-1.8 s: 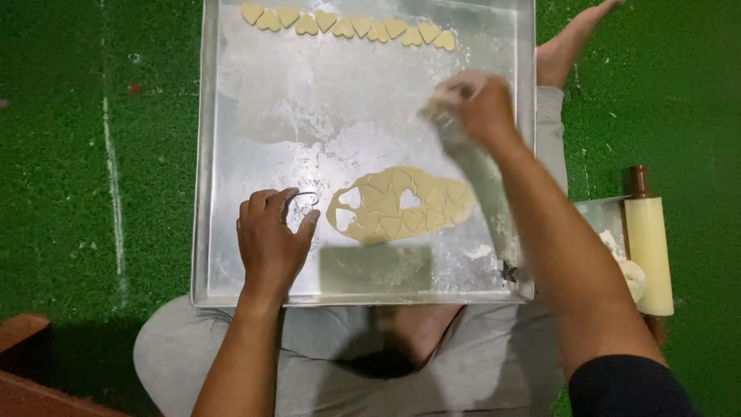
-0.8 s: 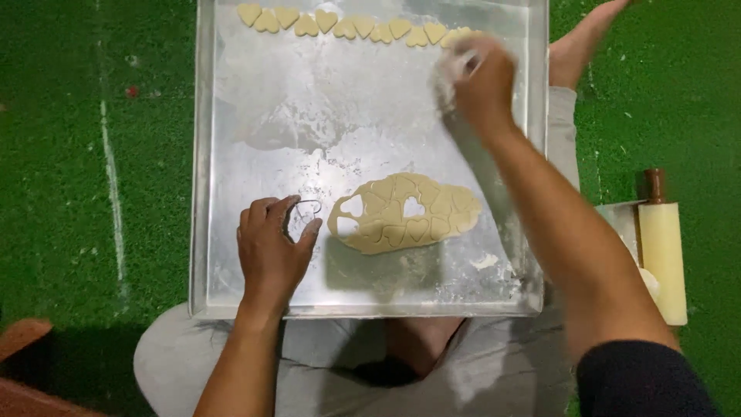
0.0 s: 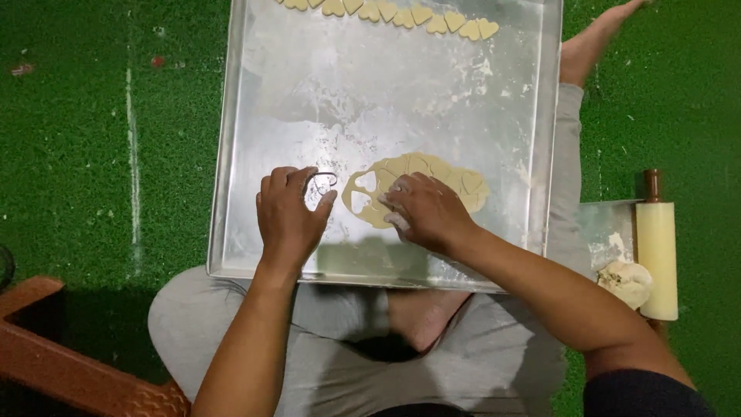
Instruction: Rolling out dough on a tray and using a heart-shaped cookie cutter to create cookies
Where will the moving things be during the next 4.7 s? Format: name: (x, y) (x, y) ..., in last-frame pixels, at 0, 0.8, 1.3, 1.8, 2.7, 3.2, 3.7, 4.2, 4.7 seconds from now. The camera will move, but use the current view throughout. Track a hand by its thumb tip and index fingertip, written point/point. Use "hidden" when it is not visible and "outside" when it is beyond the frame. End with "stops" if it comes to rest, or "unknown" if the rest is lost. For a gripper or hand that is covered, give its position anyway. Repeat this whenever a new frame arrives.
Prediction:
heart-shaped dough piece: (487, 29) (487, 29) (487, 29) (487, 29) (533, 9) (505, 27) (500, 31) stops
heart-shaped dough piece: (384, 208) (517, 48) (511, 43) (512, 46) (512, 46) (512, 46) (513, 50) (513, 52) (516, 40)
left hand: (332, 192)/(313, 172) (336, 200)/(320, 175) stops
right hand: (390, 215)/(391, 209) (519, 53)/(525, 44) (512, 45)/(525, 36) (535, 28)/(538, 42) (540, 31)/(535, 20) (519, 25)/(512, 30) (500, 37)/(507, 27) (516, 57)/(513, 43) (532, 45)/(519, 33)

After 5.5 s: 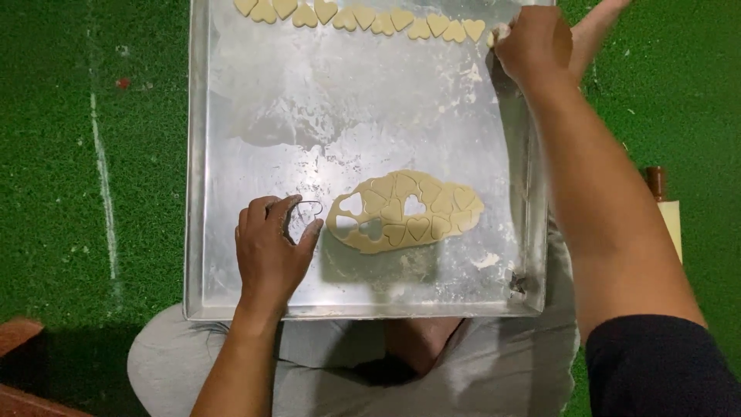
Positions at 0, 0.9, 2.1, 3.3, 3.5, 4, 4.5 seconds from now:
metal heart-shaped cookie cutter: (304, 218) (302, 212) (304, 207) (313, 204) stops
rolled dough sheet: (406, 211) (406, 211) (393, 215) (438, 203) (438, 203) (434, 209) (420, 212)
heart-shaped dough piece: (374, 203) (374, 203) (374, 203) (373, 190) (372, 193) (370, 195) (412, 144)
left hand: (317, 227)/(297, 200) (315, 220)/(293, 198) (313, 221)/(292, 199) (376, 252)/(373, 253) stops
right hand: (504, 32)/(514, 38) (412, 194)/(382, 160) (408, 213)/(397, 214) (382, 212)/(375, 180) (379, 220)/(370, 180) (378, 211)/(374, 184) (434, 161)/(415, 132)

